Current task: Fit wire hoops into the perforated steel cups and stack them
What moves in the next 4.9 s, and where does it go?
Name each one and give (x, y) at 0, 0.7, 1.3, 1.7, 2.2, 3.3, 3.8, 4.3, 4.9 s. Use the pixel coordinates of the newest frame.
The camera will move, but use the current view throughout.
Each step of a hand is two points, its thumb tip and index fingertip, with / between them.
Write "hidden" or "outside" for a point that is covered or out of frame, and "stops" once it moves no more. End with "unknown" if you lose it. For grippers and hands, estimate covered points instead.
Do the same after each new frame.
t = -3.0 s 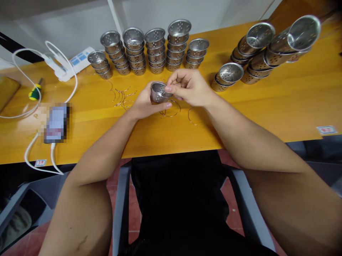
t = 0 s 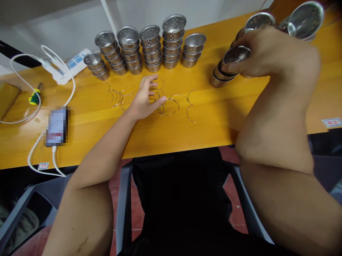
perforated steel cup: (194, 43) (194, 43) (193, 45) (190, 53) (155, 78) (160, 72) (176, 59) (180, 73) (179, 75)
perforated steel cup: (191, 55) (191, 55) (188, 55) (186, 63) (152, 86) (156, 83) (157, 83) (153, 80) (167, 75)
perforated steel cup: (189, 63) (189, 63) (186, 63) (183, 71) (150, 94) (152, 94) (150, 96) (147, 92) (153, 92)
left hand: (163, 104)/(158, 78) (162, 102)/(159, 81) (163, 102)/(160, 81) (161, 101)/(160, 82) (165, 100)/(154, 78) (163, 99)/(159, 82) (160, 94)/(157, 80) (158, 88)/(153, 79) (166, 103)/(155, 74)
right hand: (223, 74)/(228, 55) (215, 61)/(226, 25) (183, 63)/(186, 43) (188, 66)/(184, 64) (156, 94)/(164, 87) (162, 85)/(172, 83) (169, 65)/(180, 73) (172, 82)/(178, 83) (158, 83)/(159, 63)

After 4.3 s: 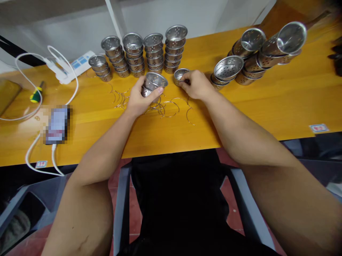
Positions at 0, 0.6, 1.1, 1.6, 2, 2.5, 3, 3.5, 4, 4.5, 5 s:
perforated steel cup: (156, 82) (169, 79) (184, 71) stops
perforated steel cup: (150, 94) (155, 94) (152, 87) (147, 83) (148, 84) (146, 84) (147, 84) (151, 82) (151, 82) (152, 82) (154, 84)
left hand: (160, 91)/(155, 82) (167, 105)/(157, 78) (162, 95)/(147, 73) (157, 92)/(141, 71) (160, 93)/(145, 71) (156, 90)/(141, 71) (157, 91)/(142, 71) (160, 93)/(143, 65) (158, 95)/(143, 68) (159, 95)/(146, 70) (160, 96)/(149, 71)
right hand: (173, 85)/(178, 87) (161, 86)/(162, 67) (175, 75)/(181, 61) (166, 102)/(163, 97) (172, 101)/(169, 103) (161, 109)/(161, 105) (166, 102)/(162, 105) (167, 103)/(162, 105) (172, 100)/(167, 101) (178, 95)/(172, 94) (184, 107)/(182, 107)

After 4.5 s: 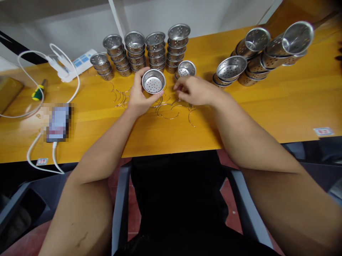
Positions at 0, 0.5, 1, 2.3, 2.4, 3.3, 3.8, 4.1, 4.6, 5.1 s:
perforated steel cup: (153, 82) (155, 83) (154, 83) (154, 84) (154, 84) (152, 81) (151, 81) (151, 81) (152, 84) (158, 91)
thin wire hoop: hidden hidden hidden hidden hidden (165, 97) (166, 92) (167, 88) (168, 74) (164, 85)
left hand: (160, 95)/(148, 69) (161, 96)/(150, 70) (162, 96)/(150, 70) (162, 96)/(150, 71) (162, 96)/(150, 70) (159, 92)/(147, 68) (160, 94)/(146, 68) (160, 94)/(147, 69) (161, 96)/(149, 71) (168, 107)/(160, 82)
right hand: (179, 95)/(173, 94) (185, 107)/(183, 108) (167, 104)/(165, 107) (166, 106)/(163, 108) (166, 106)/(163, 107) (170, 97)/(165, 98) (163, 92)/(163, 90) (163, 84)/(169, 86) (169, 77)/(167, 76) (158, 86)/(162, 85)

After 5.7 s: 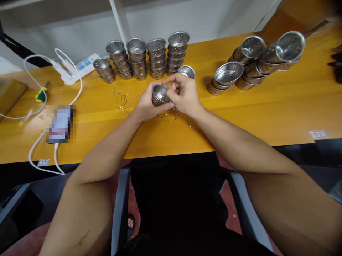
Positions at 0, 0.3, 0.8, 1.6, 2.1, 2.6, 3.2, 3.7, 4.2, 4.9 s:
perforated steel cup: (161, 95) (155, 94) (157, 94) (157, 94) (153, 91) (160, 94) (233, 66) (228, 70) (231, 67) (233, 67)
thin wire hoop: (162, 96) (159, 94) (158, 95) (158, 96) (154, 92) (160, 95) hidden hidden hidden hidden
left hand: (173, 109)/(163, 86) (164, 98)/(161, 90) (170, 106)/(161, 88) (170, 107)/(161, 88) (163, 100)/(155, 82) (166, 110)/(159, 82) (164, 104)/(160, 83) (164, 106)/(161, 87) stops
right hand: (158, 88)/(162, 88) (160, 91)/(163, 93) (160, 95)/(166, 93) (157, 99)/(162, 93) (159, 104)/(157, 91) (155, 108)/(154, 83) (222, 85)/(233, 48) (217, 90)/(226, 55) (217, 84)/(232, 52) (173, 86)/(183, 86)

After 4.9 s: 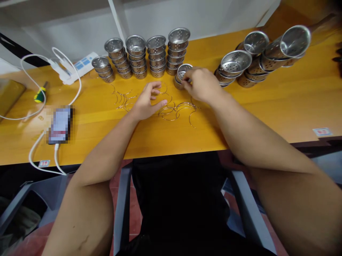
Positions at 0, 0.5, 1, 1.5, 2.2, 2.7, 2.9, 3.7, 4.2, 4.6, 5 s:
perforated steel cup: (184, 74) (158, 85) (148, 83) (151, 83) (155, 84) (158, 87) (164, 93) (166, 96) (163, 96) stops
thin wire hoop: hidden hidden hidden (166, 106) (179, 80) (179, 80) (175, 85) (167, 98) (166, 97) stops
left hand: (164, 103)/(160, 85) (166, 102)/(156, 75) (158, 94)/(145, 75) (160, 96)/(148, 75) (158, 102)/(149, 77) (161, 104)/(155, 78) (166, 110)/(163, 85) (175, 114)/(169, 87) (171, 109)/(167, 90) (172, 110)/(166, 88) (169, 110)/(167, 87)
right hand: (173, 84)/(183, 84) (162, 103)/(162, 99) (168, 112)/(164, 106) (168, 103)/(168, 105) (174, 81)/(176, 84) (176, 78)/(177, 82) (168, 84)/(173, 87) (164, 87)/(167, 88) (168, 94)/(173, 94) (165, 99)/(171, 97) (168, 101)/(171, 98)

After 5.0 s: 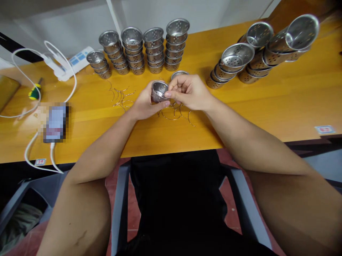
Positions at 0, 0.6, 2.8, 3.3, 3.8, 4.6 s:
perforated steel cup: (179, 77) (179, 77) (179, 77) (179, 77) (180, 80) (150, 82)
perforated steel cup: (160, 92) (157, 87) (242, 46) stops
left hand: (167, 108)/(165, 84) (164, 102)/(158, 78) (162, 102)/(158, 79) (164, 102)/(159, 80) (163, 102)/(159, 80) (158, 93)/(146, 71)
right hand: (165, 99)/(169, 95) (166, 96)/(165, 80) (235, 64)/(238, 33) (229, 54)/(243, 15) (181, 91)/(180, 82) (169, 97)/(164, 89)

